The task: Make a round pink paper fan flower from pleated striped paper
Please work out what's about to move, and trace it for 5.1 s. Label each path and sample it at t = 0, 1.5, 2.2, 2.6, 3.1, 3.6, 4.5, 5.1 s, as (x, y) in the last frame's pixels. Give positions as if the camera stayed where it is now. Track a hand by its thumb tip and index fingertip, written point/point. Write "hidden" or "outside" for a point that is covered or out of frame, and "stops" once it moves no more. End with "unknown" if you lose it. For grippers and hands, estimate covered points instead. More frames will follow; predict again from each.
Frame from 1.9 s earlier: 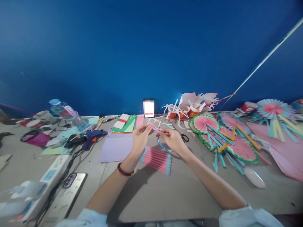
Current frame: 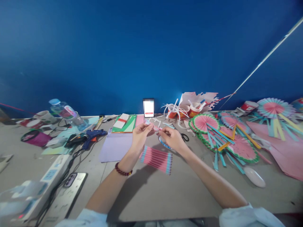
folded pink and blue pleated paper strip: (154, 128) (152, 126) (153, 127) (153, 127) (152, 126) (149, 125) stops
left hand: (154, 125)/(150, 128) (153, 124)/(154, 126) (154, 124)/(154, 127) (155, 124)/(155, 127) (158, 127)/(158, 129) (153, 124)/(153, 125) (151, 123)/(151, 124) (150, 122)/(150, 124)

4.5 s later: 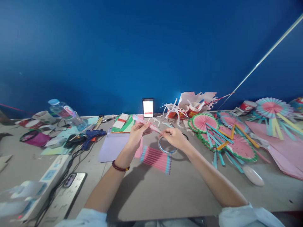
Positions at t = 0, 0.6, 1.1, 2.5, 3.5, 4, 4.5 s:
folded pink and blue pleated paper strip: (147, 124) (146, 124) (144, 126) (143, 124) (143, 140) (148, 133) (151, 128)
thin roll of double-sided tape: (168, 144) (168, 142) (166, 141) (164, 130) (161, 126) (168, 128) (167, 130)
left hand: (151, 122)/(151, 124) (150, 121)/(149, 123) (160, 130)/(157, 125) (158, 129)/(155, 127) (160, 133)/(159, 132) (171, 141)/(168, 138) (166, 132)/(165, 130)
right hand: (162, 133)/(159, 138) (161, 132)/(159, 136) (162, 131)/(159, 131) (161, 131)/(162, 132) (163, 131)/(164, 132) (167, 125)/(169, 126) (162, 135)/(163, 135)

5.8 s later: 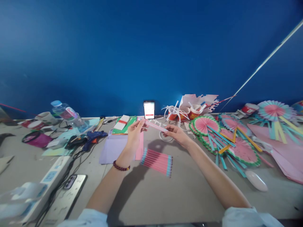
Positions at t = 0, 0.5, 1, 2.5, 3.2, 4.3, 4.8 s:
folded pink and blue pleated paper strip: (154, 125) (154, 126) (155, 128) (164, 132) (164, 135) (165, 136) (163, 134)
left hand: (145, 119)/(146, 122) (149, 122)/(146, 123) (157, 128)/(154, 128) (161, 131)/(162, 129) (162, 134)/(162, 131) (161, 134)/(162, 130) (160, 132)/(160, 129)

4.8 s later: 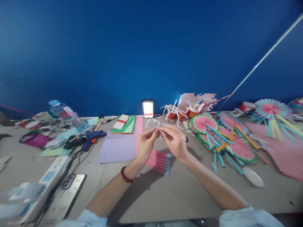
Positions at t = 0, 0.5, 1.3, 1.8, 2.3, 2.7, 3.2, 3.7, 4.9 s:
folded pink and blue pleated paper strip: (161, 132) (163, 134) (164, 134) (162, 133) (161, 134) (161, 133) (163, 133) (162, 133) (156, 147)
right hand: (164, 132)/(159, 130) (164, 131)/(159, 130) (164, 131)/(159, 131) (162, 134)/(158, 132) (163, 134)/(159, 136) (164, 130)/(161, 131) stops

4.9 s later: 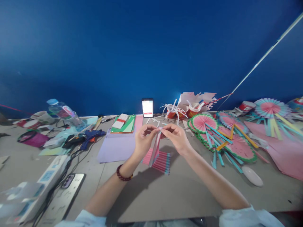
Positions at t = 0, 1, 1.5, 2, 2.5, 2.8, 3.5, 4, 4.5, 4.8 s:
folded pink and blue pleated paper strip: (156, 146) (158, 134) (159, 134) (159, 134) (158, 134) (159, 133) (159, 133) (159, 133) (160, 131) (155, 130)
left hand: (159, 129)/(157, 129) (159, 132)/(161, 131) (159, 132)/(161, 132) (158, 133)/(160, 135) (158, 134)/(159, 133) (159, 135)/(161, 132) (158, 134)/(161, 132) (158, 136)/(161, 134) (156, 129)/(157, 132) (143, 120)/(143, 122)
right hand: (161, 130)/(162, 131) (163, 132)/(162, 133) (162, 132)/(162, 134) (162, 133)/(161, 135) (161, 133)/(160, 134) (161, 132)/(161, 133) (162, 132)/(161, 134) (161, 133)/(160, 137) (163, 130)/(163, 133) (169, 126)/(169, 128)

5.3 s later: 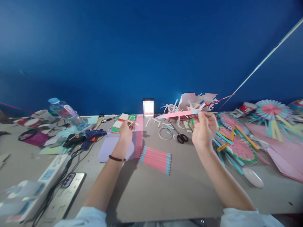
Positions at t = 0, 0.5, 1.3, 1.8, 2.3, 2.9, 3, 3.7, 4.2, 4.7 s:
folded pink and blue pleated paper strip: (179, 114) (172, 130) (166, 144) (160, 134) (159, 136) (164, 141) (164, 141) (162, 150) (164, 152) (172, 155)
pink and blue pleated paper sheet: (156, 160) (156, 160) (156, 160) (156, 160) (156, 160) (159, 161) (158, 161) (156, 166) (159, 165) (160, 165)
white tape backing strip: (133, 122) (150, 121) (146, 126) stops
left hand: (130, 120)/(129, 122) (150, 132)/(153, 127) (167, 145)/(168, 140) (160, 133)/(159, 130) (159, 139)/(158, 135) (162, 163)/(161, 153) (166, 169)/(164, 154) (163, 171)/(163, 164) (165, 177)/(166, 164) (165, 178)/(167, 163)
right hand: (200, 113)/(201, 115) (182, 117)/(182, 117) (165, 126)/(165, 126) (163, 127)/(163, 130) (164, 142)/(162, 140) (167, 144)/(166, 144) (167, 145)/(166, 145) (162, 148)/(161, 145) (164, 152)/(162, 146) (172, 155)/(168, 149)

